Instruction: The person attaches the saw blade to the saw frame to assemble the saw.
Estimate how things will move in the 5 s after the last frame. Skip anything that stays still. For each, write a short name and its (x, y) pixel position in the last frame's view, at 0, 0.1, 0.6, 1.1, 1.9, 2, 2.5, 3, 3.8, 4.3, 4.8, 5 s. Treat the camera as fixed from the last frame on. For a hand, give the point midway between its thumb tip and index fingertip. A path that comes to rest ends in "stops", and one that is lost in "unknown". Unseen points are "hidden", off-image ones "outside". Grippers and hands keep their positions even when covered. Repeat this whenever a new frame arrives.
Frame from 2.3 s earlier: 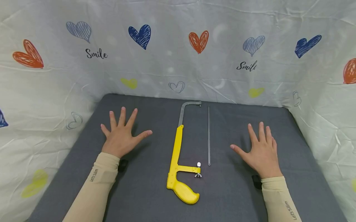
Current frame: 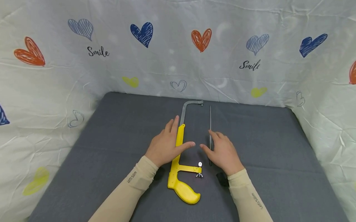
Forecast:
left hand: (174, 129) (175, 129) (179, 132) (177, 135) (173, 141) stops
right hand: (194, 137) (194, 138) (193, 139) (196, 142) (199, 148) (200, 148) (202, 150) (201, 150) (200, 150) (199, 147) stops

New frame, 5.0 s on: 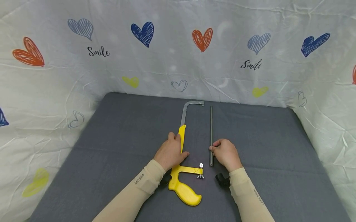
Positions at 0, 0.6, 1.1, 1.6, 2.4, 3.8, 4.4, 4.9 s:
thin metal saw blade: (211, 136) (210, 136) (206, 134) (204, 134) stops
right hand: (200, 147) (198, 146) (195, 145) (193, 146) stops

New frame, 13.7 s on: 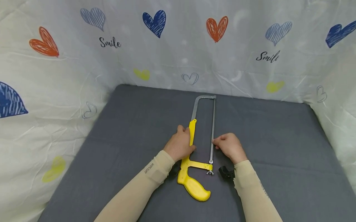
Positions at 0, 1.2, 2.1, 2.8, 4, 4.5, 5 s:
right hand: (203, 143) (203, 171) (200, 169) (199, 171) (201, 169) (202, 169) (195, 170)

